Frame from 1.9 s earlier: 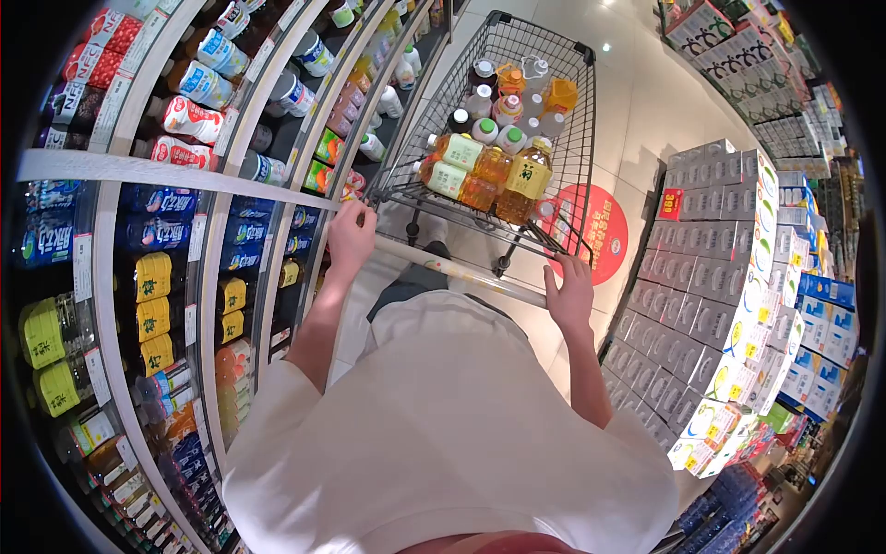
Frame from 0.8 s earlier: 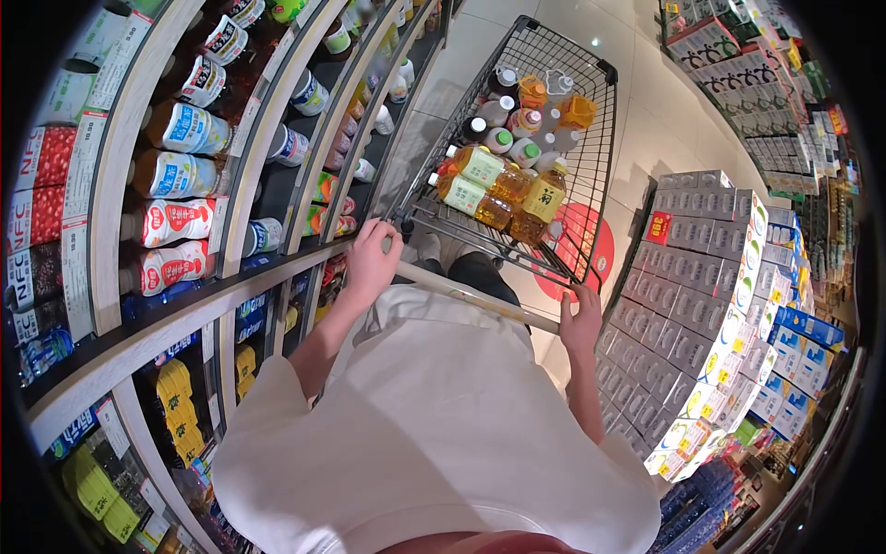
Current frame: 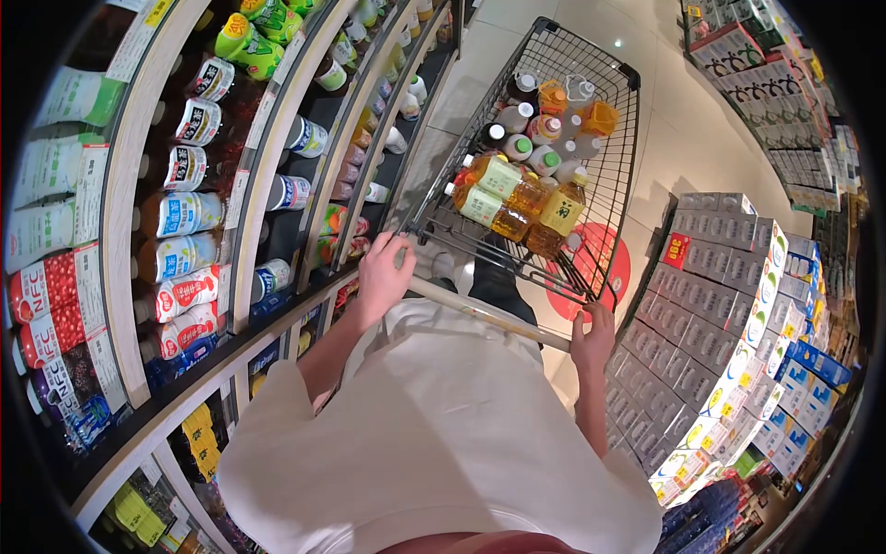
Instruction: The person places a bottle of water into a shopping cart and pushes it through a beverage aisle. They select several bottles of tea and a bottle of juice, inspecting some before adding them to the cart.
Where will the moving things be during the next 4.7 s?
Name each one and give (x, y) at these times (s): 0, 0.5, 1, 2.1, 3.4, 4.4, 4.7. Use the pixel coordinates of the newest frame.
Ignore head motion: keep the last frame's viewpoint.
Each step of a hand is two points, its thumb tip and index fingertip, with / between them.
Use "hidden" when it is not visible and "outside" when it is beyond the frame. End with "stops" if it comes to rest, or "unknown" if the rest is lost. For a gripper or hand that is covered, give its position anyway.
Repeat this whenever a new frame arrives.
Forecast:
wire shopping cart: (533, 169) (554, 135) (575, 112) (606, 67) (599, 3) outside outside
left hand: (411, 252)/(408, 247) (429, 213)/(427, 208) (448, 181)/(447, 176) (488, 103)/(485, 104) (516, 31)/(513, 28) outside outside
right hand: (581, 313)/(586, 309) (601, 278)/(605, 274) (619, 246)/(623, 242) (645, 182)/(649, 176) (659, 106)/(660, 105) (656, 63)/(657, 62) (658, 52)/(659, 51)

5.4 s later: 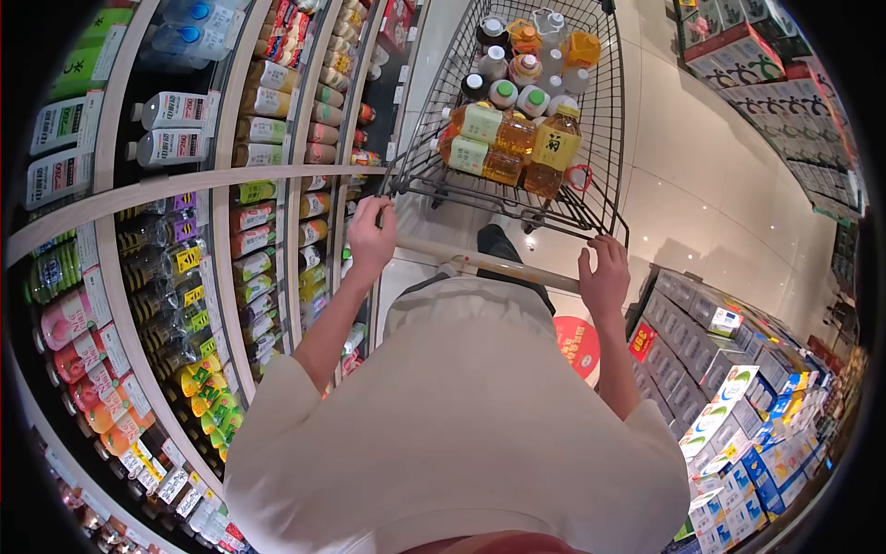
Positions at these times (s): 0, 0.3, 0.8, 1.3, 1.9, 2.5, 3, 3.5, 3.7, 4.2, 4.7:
wire shopping cart: (518, 111) (532, 91) (543, 67) (542, 35) outside outside outside outside outside outside outside
chrysanthemum tea bottle with yellow label: (554, 151) (554, 151) (554, 151) (554, 151) (554, 151) (554, 151) (554, 151) (554, 151) (554, 151) (554, 151) (582, 22)
left hand: (388, 208)/(388, 204) (401, 186)/(401, 182) (412, 146)/(411, 144) (424, 103)/(422, 103) (437, 48)/(436, 46) (453, 8)/(454, 5) outside outside stops
right hand: (587, 251)/(592, 244) (602, 227)/(606, 221) (613, 194)/(617, 187) (623, 155)/(628, 156) (631, 106)/(634, 110) (638, 65)/(642, 67) (646, 39)/(650, 39) (651, 24)/(655, 24) (651, 23)/(653, 23) outside outside

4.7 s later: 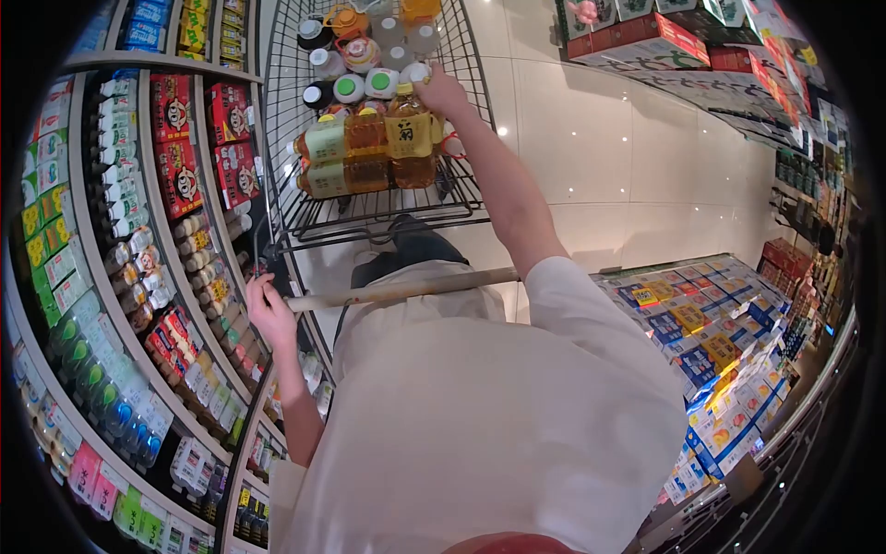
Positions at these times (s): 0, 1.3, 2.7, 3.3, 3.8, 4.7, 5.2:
right hand: (418, 85)/(435, 70) (409, 91)/(424, 66) (451, 147)/(456, 140) (441, 147)/(456, 136) (442, 146)/(456, 136) (340, 160)/(333, 117) (338, 165)/(339, 116)

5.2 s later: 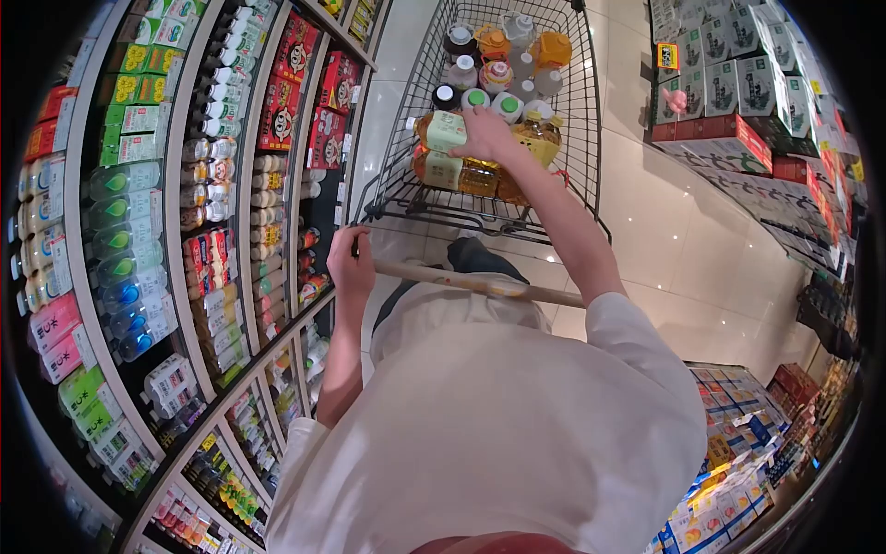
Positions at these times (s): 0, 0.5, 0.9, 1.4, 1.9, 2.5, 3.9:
tea bottle with pale green label: (457, 133) (394, 218) (329, 101) outside outside (468, 18) (468, 18)
left hand: (361, 235)/(363, 230) (364, 231)/(342, 191) (332, 83)/(327, 78) outside (482, 23)/(480, 22) (447, 147)/(460, 127) outside
right hand: (453, 157)/(466, 117) (414, 249)/(406, 190) (376, 212)/(418, 171) (397, 211)/(423, 201) (407, 216)/(431, 206) (405, 212)/(427, 206) (434, 216)/(447, 217)

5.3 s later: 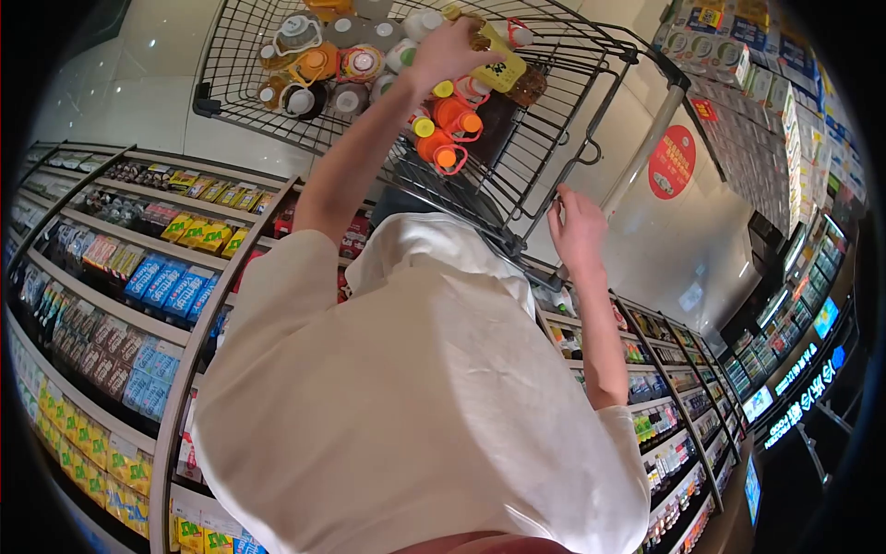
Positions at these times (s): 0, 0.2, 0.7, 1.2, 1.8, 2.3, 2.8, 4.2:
wire shopping cart: (422, 80) (419, 81) (406, 86) (408, 79) (413, 74) (412, 76) (406, 73) (405, 66)
chrysanthemum tea bottle with yellow label: (498, 65) (494, 64) (410, 56) (239, 29) (282, 17) (263, 4) stops
chrysanthemum tea bottle with yellow label: (464, 53) (464, 53) (464, 53) (464, 53) (464, 53) (472, 44) (471, 56) (276, 22)
left hand: (500, 63)/(476, 29) (485, 71)/(467, 39) (376, 65)/(365, 38) (249, 27)/(228, 16) (275, 26)/(278, 8) (462, 48)/(461, 13) (477, 54)/(463, 36) (274, 23)/(270, 14)

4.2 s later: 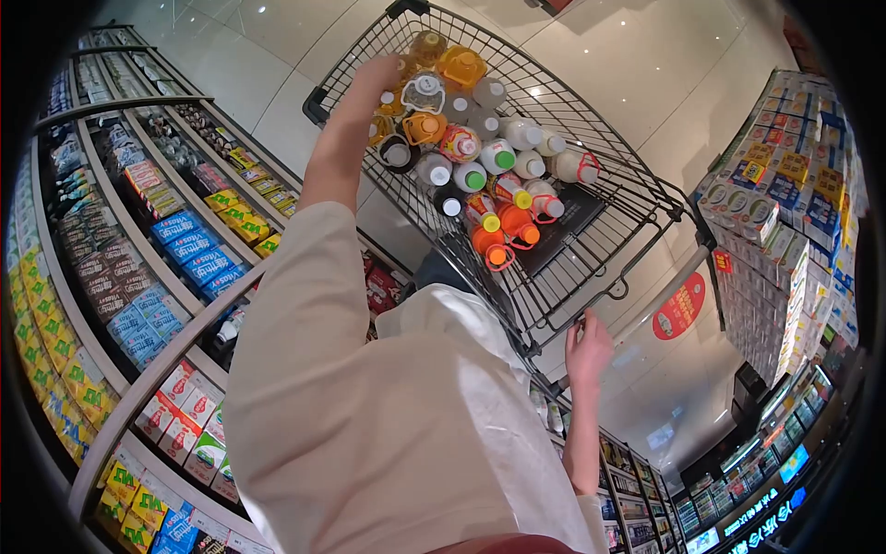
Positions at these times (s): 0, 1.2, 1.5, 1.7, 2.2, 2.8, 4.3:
wire shopping cart: (498, 166) (497, 175) (504, 177) (508, 180) (509, 185) (529, 209) (532, 264)
orange juice bottle with red carry loop: (491, 248) (491, 248) (491, 248) (491, 248) (491, 248) (497, 245) (504, 298)
left hand: (401, 68)/(399, 57) (394, 109)/(385, 95) (370, 135)/(366, 125) (368, 132)/(363, 126) (459, 174)/(459, 155) (499, 256)/(496, 240) (540, 323)/(535, 314)
right hand: (577, 324)/(586, 312) (578, 325)/(587, 310) (578, 323)/(588, 310) (579, 324)/(588, 310) (579, 324)/(588, 310) (577, 326)/(587, 314) (559, 359)/(557, 342)

